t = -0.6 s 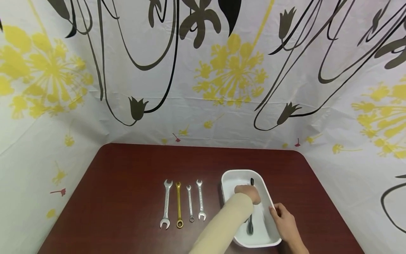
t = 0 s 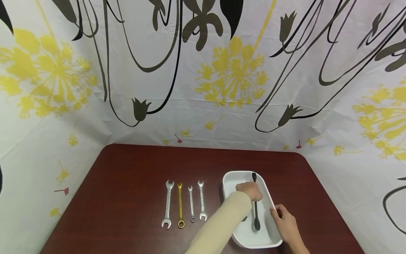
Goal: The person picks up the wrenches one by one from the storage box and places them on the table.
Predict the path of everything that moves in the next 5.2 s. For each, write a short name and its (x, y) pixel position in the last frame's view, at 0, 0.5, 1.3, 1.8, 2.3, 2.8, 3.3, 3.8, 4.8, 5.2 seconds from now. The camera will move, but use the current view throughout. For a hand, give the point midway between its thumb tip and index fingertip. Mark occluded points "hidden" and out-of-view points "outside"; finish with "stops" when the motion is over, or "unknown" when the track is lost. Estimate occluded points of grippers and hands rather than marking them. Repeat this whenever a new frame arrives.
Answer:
black combination wrench: (256, 202) (256, 200) (252, 201) (246, 199) (236, 193) (226, 191) (217, 192) (213, 200) (213, 203) (213, 204)
left hand: (261, 198) (259, 195) (255, 195) (249, 192) (239, 186) (229, 184) (221, 185) (215, 192) (215, 198) (214, 199)

